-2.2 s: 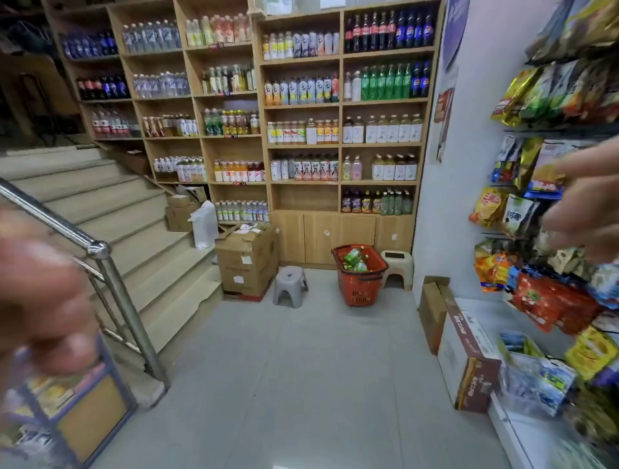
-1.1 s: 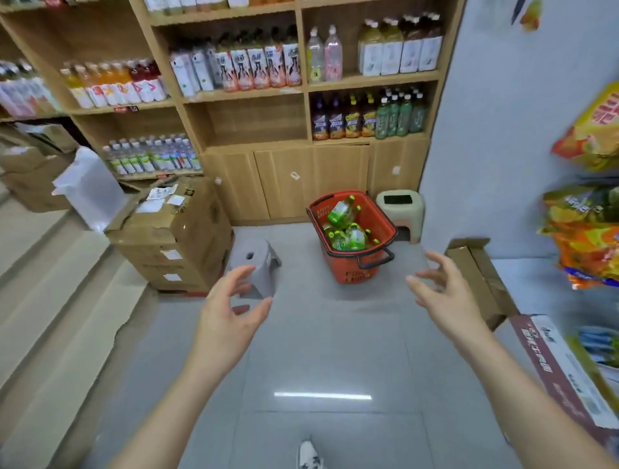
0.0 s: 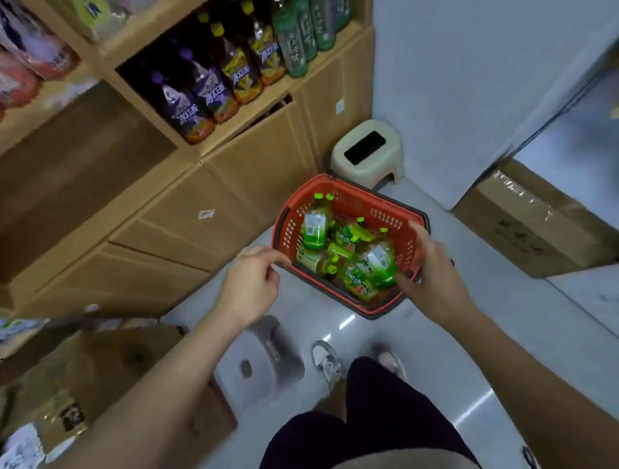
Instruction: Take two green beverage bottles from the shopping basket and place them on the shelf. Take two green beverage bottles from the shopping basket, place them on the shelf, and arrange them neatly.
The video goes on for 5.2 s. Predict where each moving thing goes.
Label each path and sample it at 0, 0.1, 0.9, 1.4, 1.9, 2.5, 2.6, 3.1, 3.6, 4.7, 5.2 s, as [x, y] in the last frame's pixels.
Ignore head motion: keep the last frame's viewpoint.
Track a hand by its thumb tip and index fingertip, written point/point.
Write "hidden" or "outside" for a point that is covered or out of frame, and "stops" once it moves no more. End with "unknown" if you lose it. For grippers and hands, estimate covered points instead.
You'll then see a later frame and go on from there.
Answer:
large green tea bottle with green-white label: [314, 225] [314, 225] [316, 228] [312, 228] [282, 230] [98, 235] [91, 224] [80, 206] [50, 233] stops
large green tea bottle with green-white label: [378, 263] [378, 263] [375, 255] [367, 255] [316, 239] [158, 208] [143, 199] [118, 174] stops
large lime-green plum tea bottle: hidden hidden [354, 280] [354, 280] [354, 280] hidden hidden hidden hidden [351, 277] [334, 248]
left hand: [264, 272]/[286, 264] [272, 251]/[291, 246] [323, 223]/[320, 199] [320, 225]/[326, 210] [292, 226]/[294, 206] [124, 205]/[88, 184] [114, 197]/[80, 176] [106, 178]/[67, 156] [228, 212]/[235, 211] [347, 265]/[352, 260] [339, 223]/[343, 211]
right hand: [392, 275]/[408, 220] [384, 264]/[403, 215] [341, 246]/[371, 228] [343, 239]/[371, 228] [302, 230]/[323, 218] [145, 194]/[156, 179] [127, 185]/[138, 169] [100, 166]/[109, 138] [265, 217]/[265, 212] [353, 248]/[359, 244] [333, 236]/[346, 226]

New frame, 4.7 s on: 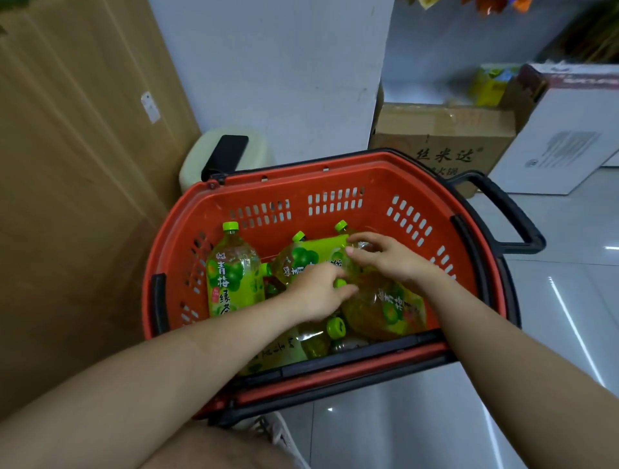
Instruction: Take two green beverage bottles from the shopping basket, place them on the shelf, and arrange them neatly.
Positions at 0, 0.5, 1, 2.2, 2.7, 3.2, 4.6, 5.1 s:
large lime-green plum tea bottle: [382, 305] [320, 265] [241, 205] hidden hidden hidden hidden hidden
left hand: [359, 287]/[352, 278] [298, 201]/[283, 183] [266, 222]/[222, 182] unknown
right hand: [345, 247]/[342, 241] [300, 243]/[303, 219] [310, 285]/[309, 235] unknown

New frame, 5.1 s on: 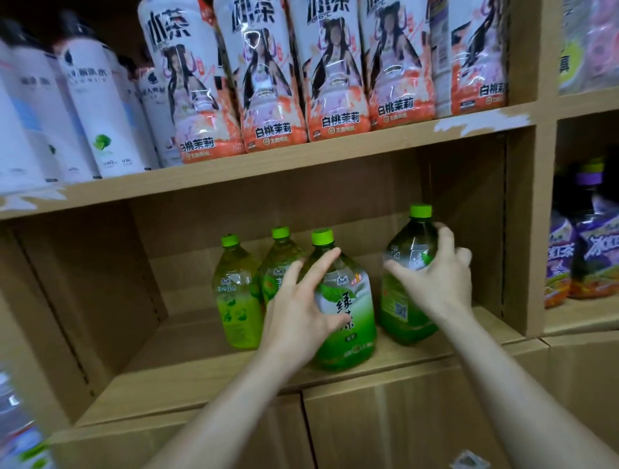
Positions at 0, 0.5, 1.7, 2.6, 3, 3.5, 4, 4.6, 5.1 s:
large green tea bottle with green-white label: [340, 308] [154, 341] [118, 350] [135, 309] [146, 302] [144, 301] [146, 306] stops
large green tea bottle with green-white label: [411, 280] [269, 332] [167, 275] stops
large lime-green plum tea bottle: [238, 295] [238, 295] [238, 295] [238, 295] [238, 295] [238, 295] [233, 293] [238, 287] [237, 272]
large lime-green plum tea bottle: [280, 271] [280, 271] [280, 271] [280, 271] [280, 271] [271, 284] [276, 283] [288, 276] [274, 266]
left hand: [352, 317]/[340, 244] [193, 343]/[166, 261] [137, 345]/[90, 286] [160, 331]/[133, 284] [169, 326]/[145, 280] [198, 301]/[196, 282] [243, 305]/[213, 255] [237, 292]/[215, 268] [239, 283]/[223, 249]
right hand: [383, 260]/[435, 221] [210, 341]/[266, 264] [118, 319]/[141, 287] [216, 306]/[219, 259] [232, 306]/[226, 260] [264, 307]/[274, 248] [262, 295]/[282, 246] [275, 292]/[308, 243] [270, 284]/[290, 240]

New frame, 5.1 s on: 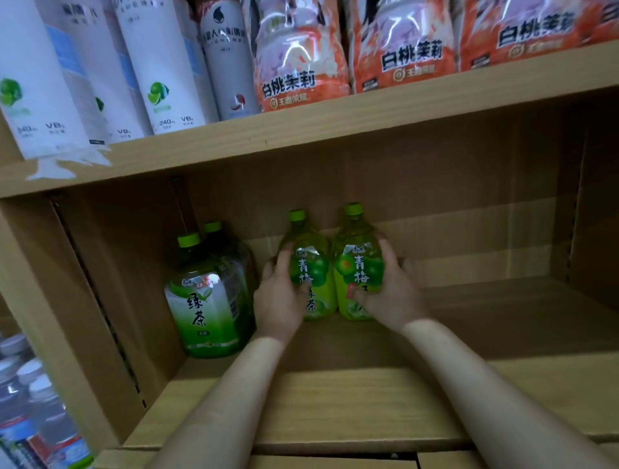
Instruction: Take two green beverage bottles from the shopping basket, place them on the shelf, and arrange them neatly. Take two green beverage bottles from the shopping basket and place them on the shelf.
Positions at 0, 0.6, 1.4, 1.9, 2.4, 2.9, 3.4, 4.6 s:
large lime-green plum tea bottle: [308, 269] [305, 265] hidden hidden hidden hidden hidden [324, 282]
large lime-green plum tea bottle: [358, 266] [355, 261] [428, 334] stops
left hand: [309, 283]/[291, 239] [341, 279]/[287, 240] unknown

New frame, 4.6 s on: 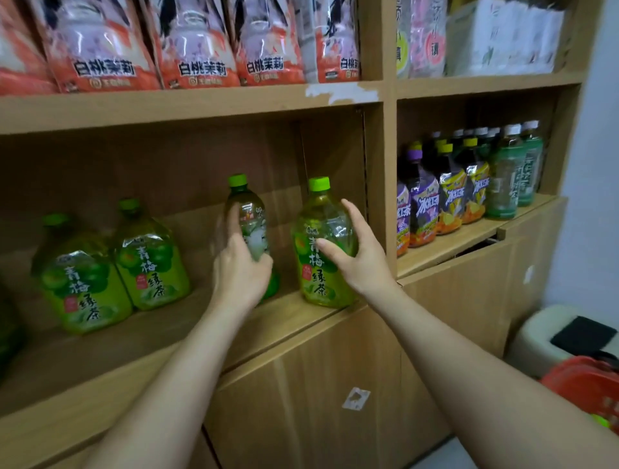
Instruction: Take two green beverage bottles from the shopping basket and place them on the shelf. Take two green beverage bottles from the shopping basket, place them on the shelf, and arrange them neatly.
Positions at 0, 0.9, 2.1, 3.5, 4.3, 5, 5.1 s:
slim green tea bottle: [250, 237] hidden hidden [173, 222] stops
large lime-green plum tea bottle: outside outside outside [569, 336] [171, 282] [166, 287] [166, 287]
large lime-green plum tea bottle: outside outside outside outside [346, 324] [259, 272] [256, 274]
left hand: [266, 255]/[235, 204] outside outside outside/[558, 298] [202, 281]/[134, 269] [286, 274]/[213, 219] [281, 277]/[219, 222]
right hand: [317, 240]/[341, 200] outside outside outside [399, 297]/[387, 304] [332, 308]/[358, 264] [333, 296]/[354, 242]

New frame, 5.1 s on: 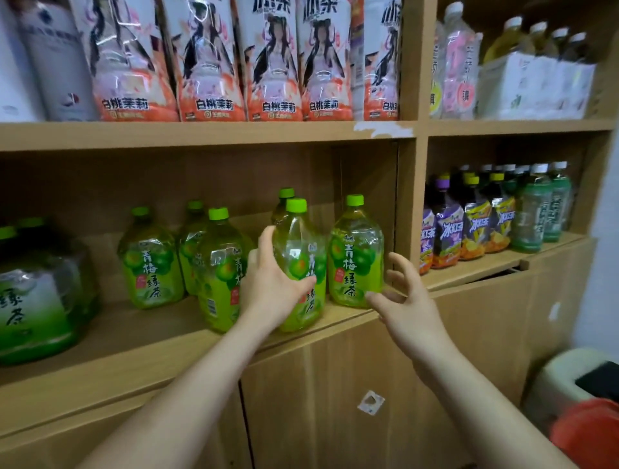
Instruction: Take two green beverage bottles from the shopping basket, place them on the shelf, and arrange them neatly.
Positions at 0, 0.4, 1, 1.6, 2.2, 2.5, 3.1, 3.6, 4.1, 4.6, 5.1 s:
slim green tea bottle: [282, 208] [282, 208] [282, 208] [282, 208] [282, 208] [286, 233] [343, 226] [335, 217] [337, 219] [330, 216] [330, 216]
large lime-green plum tea bottle: [355, 253] [354, 254] [356, 254] [289, 285] [281, 250] [281, 250] [281, 250] [281, 250] [281, 250] [281, 250] [269, 258]
large lime-green plum tea bottle: [222, 274] [222, 274] [222, 274] [222, 274] [222, 274] [222, 274] [222, 274] [222, 274] [222, 274] [222, 274] [221, 255]
large lime-green plum tea bottle: [298, 269] [296, 270] [302, 269] [171, 300] [134, 301] stops
left hand: [318, 273]/[273, 223] [309, 278]/[265, 219] [312, 278]/[276, 223] [182, 320]/[130, 239] [276, 291]/[252, 213] [286, 294]/[268, 223] [310, 266]/[291, 215] [348, 245]/[342, 213] [341, 227]/[325, 228] [327, 203]/[330, 184] [236, 240]/[205, 220]
right hand: [362, 293]/[383, 250] [347, 261]/[367, 204] [338, 252]/[370, 211] [288, 286]/[281, 234] [296, 234]/[317, 216] [277, 271]/[296, 244] [340, 259]/[350, 238] [335, 247]/[340, 233] [357, 266]/[356, 243] [308, 250]/[321, 225] [252, 268]/[290, 223]

